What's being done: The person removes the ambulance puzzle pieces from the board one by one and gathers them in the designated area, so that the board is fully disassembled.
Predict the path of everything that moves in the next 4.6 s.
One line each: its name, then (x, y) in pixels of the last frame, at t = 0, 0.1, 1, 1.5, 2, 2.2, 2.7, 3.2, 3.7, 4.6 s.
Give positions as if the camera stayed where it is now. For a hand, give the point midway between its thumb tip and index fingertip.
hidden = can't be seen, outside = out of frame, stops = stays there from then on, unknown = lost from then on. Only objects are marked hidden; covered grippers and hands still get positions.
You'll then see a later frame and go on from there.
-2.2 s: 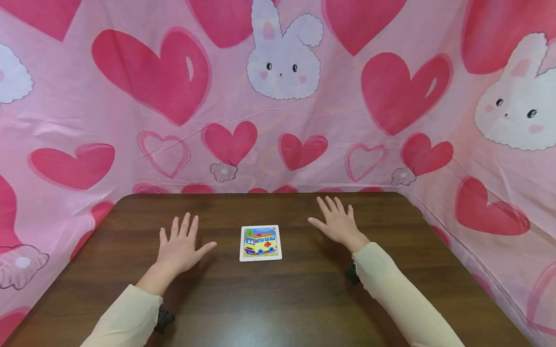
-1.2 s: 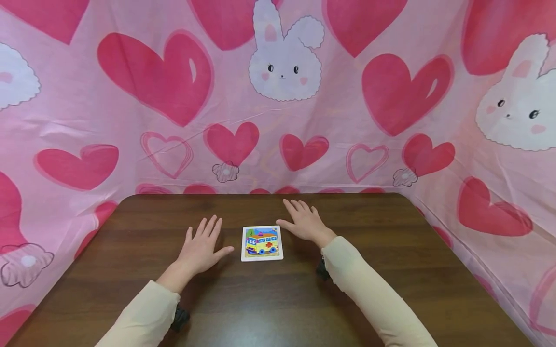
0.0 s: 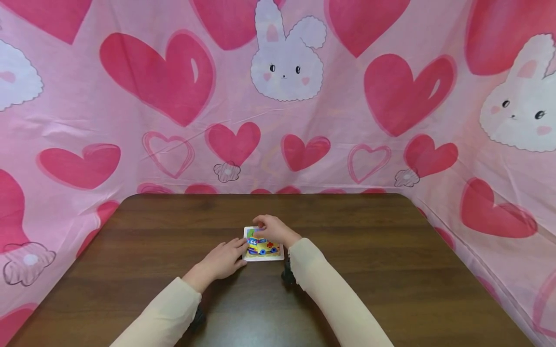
green corner puzzle piece: (250, 233) (250, 233) (251, 232) (252, 232) (252, 231) (253, 231) (259, 226) (276, 220) (296, 221) (306, 228)
right hand: (252, 231) (250, 232) (250, 237) (251, 235) (252, 230) (253, 229) (262, 224) (279, 218) (299, 219) (309, 226)

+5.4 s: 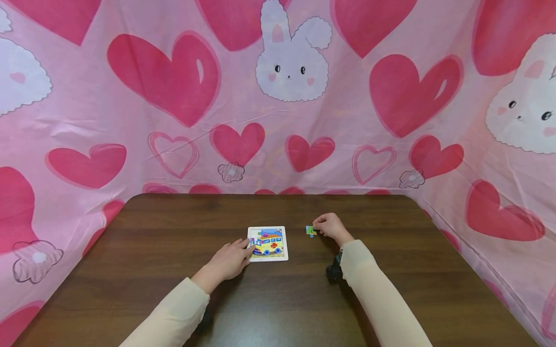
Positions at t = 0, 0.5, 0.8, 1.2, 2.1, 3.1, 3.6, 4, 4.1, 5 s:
right hand: (314, 228) (315, 227) (314, 222) (299, 217) (265, 230) (258, 238) (259, 238) (262, 233) (264, 231) (268, 232)

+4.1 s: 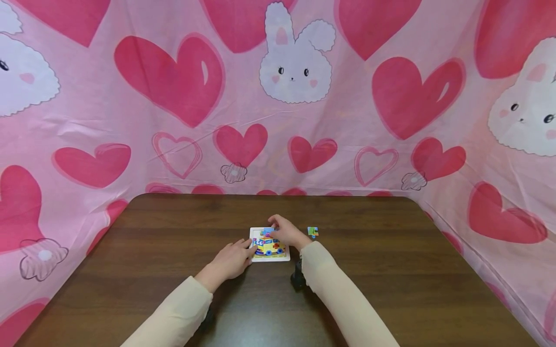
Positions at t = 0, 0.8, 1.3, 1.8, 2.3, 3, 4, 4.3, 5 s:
blue and red edge puzzle piece: (268, 231) (268, 231) (268, 232) (268, 233) (268, 233) (268, 233) (270, 230) (274, 228) (314, 219)
right hand: (267, 231) (271, 232) (271, 232) (272, 233) (272, 233) (272, 233) (273, 230) (278, 227) (319, 219)

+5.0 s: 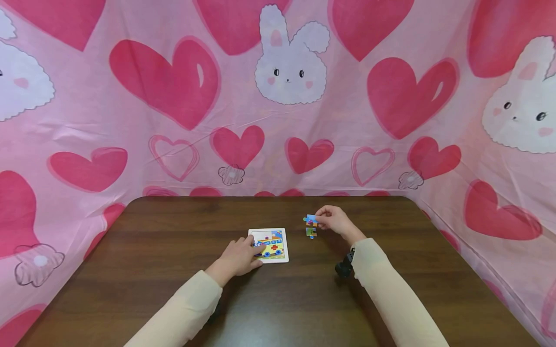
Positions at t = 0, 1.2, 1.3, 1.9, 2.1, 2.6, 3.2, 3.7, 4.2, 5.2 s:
blue and red edge puzzle piece: (311, 220) (326, 231) stops
right hand: (316, 219) (331, 231) (330, 231) (331, 230) (330, 226) (303, 215) (277, 235) (273, 242) (273, 243) (276, 233)

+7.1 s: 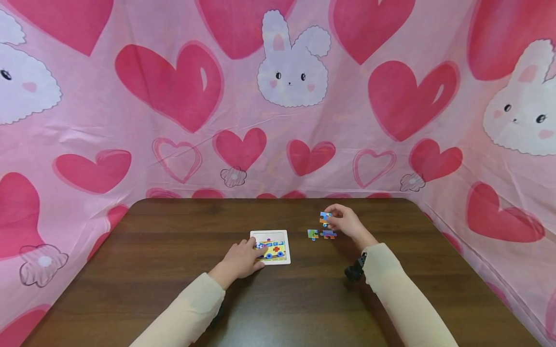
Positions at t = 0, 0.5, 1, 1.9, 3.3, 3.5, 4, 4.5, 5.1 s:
blue and orange corner puzzle piece: (326, 218) (342, 225) (344, 233) stops
left hand: (265, 262) (265, 262) (265, 261) (265, 262) (257, 261) (256, 260) (253, 265) stops
right hand: (327, 217) (344, 224) (346, 231) (345, 235) (296, 226) (284, 233) (265, 246) (261, 250) (261, 249)

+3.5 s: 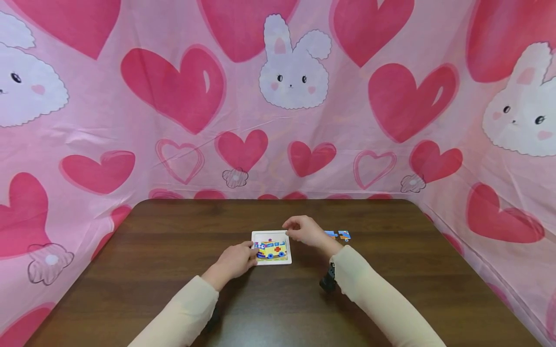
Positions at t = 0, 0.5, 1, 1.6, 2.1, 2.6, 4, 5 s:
puzzle piece with ambulance windshield: (260, 246) (260, 246) (260, 246) (260, 245) (259, 244) (259, 245) (266, 240) (308, 238)
right hand: (285, 233) (267, 246) (262, 250) (263, 249) (263, 245) (262, 246) (270, 241) (313, 239)

